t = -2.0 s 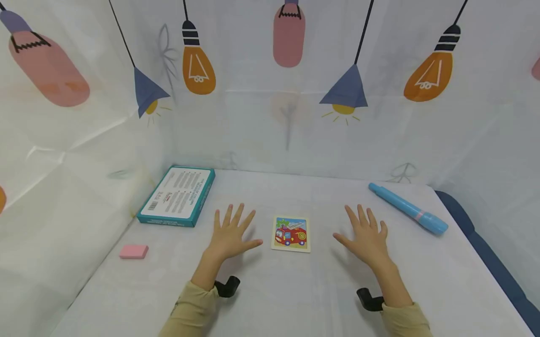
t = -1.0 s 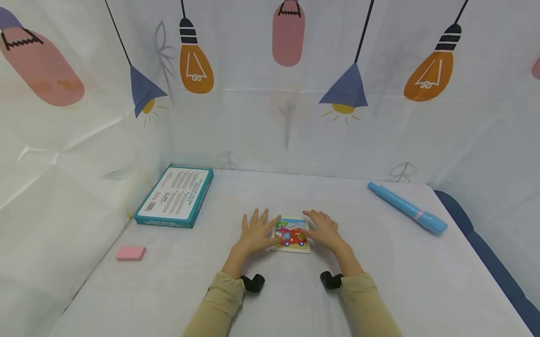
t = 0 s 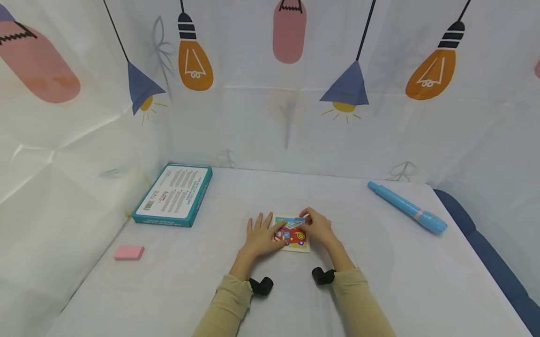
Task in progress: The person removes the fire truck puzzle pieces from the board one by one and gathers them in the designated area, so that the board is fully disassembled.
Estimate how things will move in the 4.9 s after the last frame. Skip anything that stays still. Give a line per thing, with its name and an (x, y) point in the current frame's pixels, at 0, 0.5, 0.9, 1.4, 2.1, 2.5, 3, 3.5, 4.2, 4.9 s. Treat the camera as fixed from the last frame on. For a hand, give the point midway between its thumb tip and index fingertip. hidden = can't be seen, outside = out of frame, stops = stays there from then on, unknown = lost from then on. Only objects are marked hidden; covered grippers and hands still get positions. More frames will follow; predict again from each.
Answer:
puzzle piece with sky and red tab: (300, 222) (325, 219) (344, 221) (365, 223) (378, 226) stops
puzzle piece with sky and green tab: (289, 221) (289, 221) (289, 221) (289, 221) (289, 221) (289, 221) (289, 221) (289, 221) (292, 222) (301, 215)
right hand: (301, 223) (328, 219) (350, 221) (371, 224) (386, 230) (380, 225) (340, 219) (308, 222) (294, 227) (305, 216)

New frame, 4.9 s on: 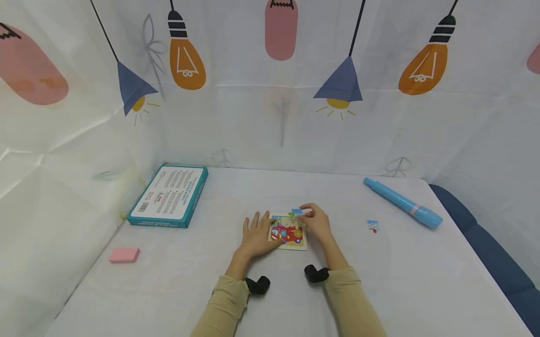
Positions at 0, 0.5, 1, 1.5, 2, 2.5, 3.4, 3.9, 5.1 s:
puzzle piece with sky and green tab: (297, 213) (322, 213) (347, 219) (358, 222) stops
puzzle piece with green tree: (278, 220) (278, 220) (278, 220) (278, 220) (278, 220) (278, 220) (278, 220) (278, 220) (314, 213)
right hand: (301, 214) (328, 215) (355, 221) (369, 225) (365, 220) (343, 212) (296, 219) (279, 227) (319, 212)

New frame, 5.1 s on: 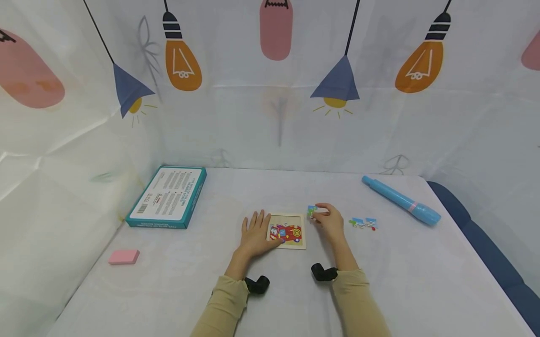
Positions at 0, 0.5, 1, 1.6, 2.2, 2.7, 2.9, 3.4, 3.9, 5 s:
puzzle piece with green tree: (312, 212) (336, 216) (345, 219) stops
red puzzle piece with yellow hose reel: (297, 232) (297, 232) (297, 232) (297, 232) (297, 232) (296, 232) (295, 230) (297, 225) (318, 219) (370, 230)
right hand: (317, 211) (343, 216) (353, 219) (337, 212) (307, 223) (298, 233) (298, 232) (302, 226) (322, 220) (380, 233)

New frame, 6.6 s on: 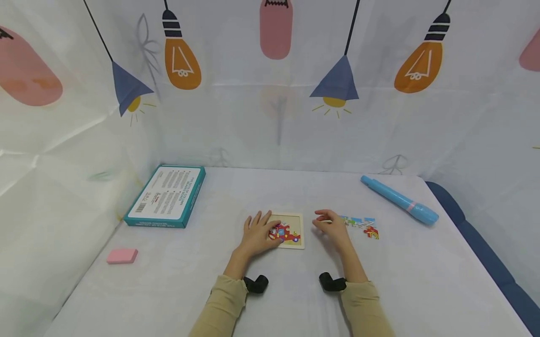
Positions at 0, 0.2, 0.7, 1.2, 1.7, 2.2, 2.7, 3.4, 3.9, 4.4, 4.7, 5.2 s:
red puzzle piece with blue window: (284, 230) (284, 230) (283, 230) (286, 228) (310, 223) (346, 228) (360, 232) stops
right hand: (317, 218) (304, 222) (283, 231) (284, 227) (313, 220) (350, 224) (365, 231) (352, 223) (323, 218) (286, 225) (277, 230) (278, 230)

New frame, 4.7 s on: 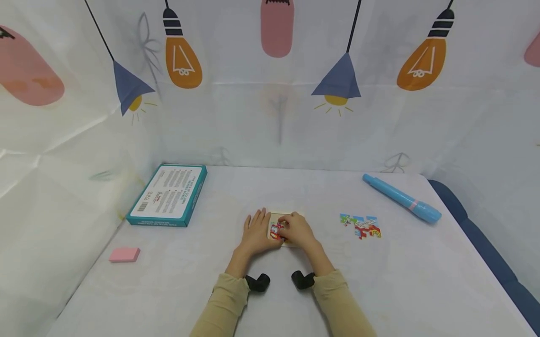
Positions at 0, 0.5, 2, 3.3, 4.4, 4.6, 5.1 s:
puzzle piece with truck windshield: (276, 228) (276, 228) (343, 228) hidden (347, 230) stops
puzzle piece with truck rear wheel: (297, 238) (297, 238) (297, 238) (297, 238) (297, 238) (299, 236) (332, 229)
left hand: (276, 229) (276, 229) (276, 229) (285, 249) stops
right hand: (279, 229) (279, 229) (350, 228) (321, 226) (296, 241) (298, 238) (332, 227)

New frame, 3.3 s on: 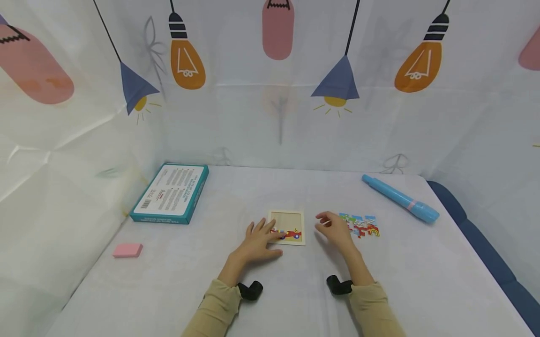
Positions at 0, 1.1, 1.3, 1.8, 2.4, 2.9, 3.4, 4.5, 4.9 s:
puzzle piece with truck rear wheel: (296, 236) (296, 236) (298, 233) (330, 226) (367, 235) (376, 240) hidden (375, 243) (375, 243)
left hand: (284, 246) (284, 247) (284, 246) (283, 247) (283, 247) (284, 247) (284, 247) (273, 242) (273, 243)
right hand: (320, 224) (295, 239) (298, 235) (331, 225) (373, 234) (383, 241) (364, 228) (287, 241) (290, 236)

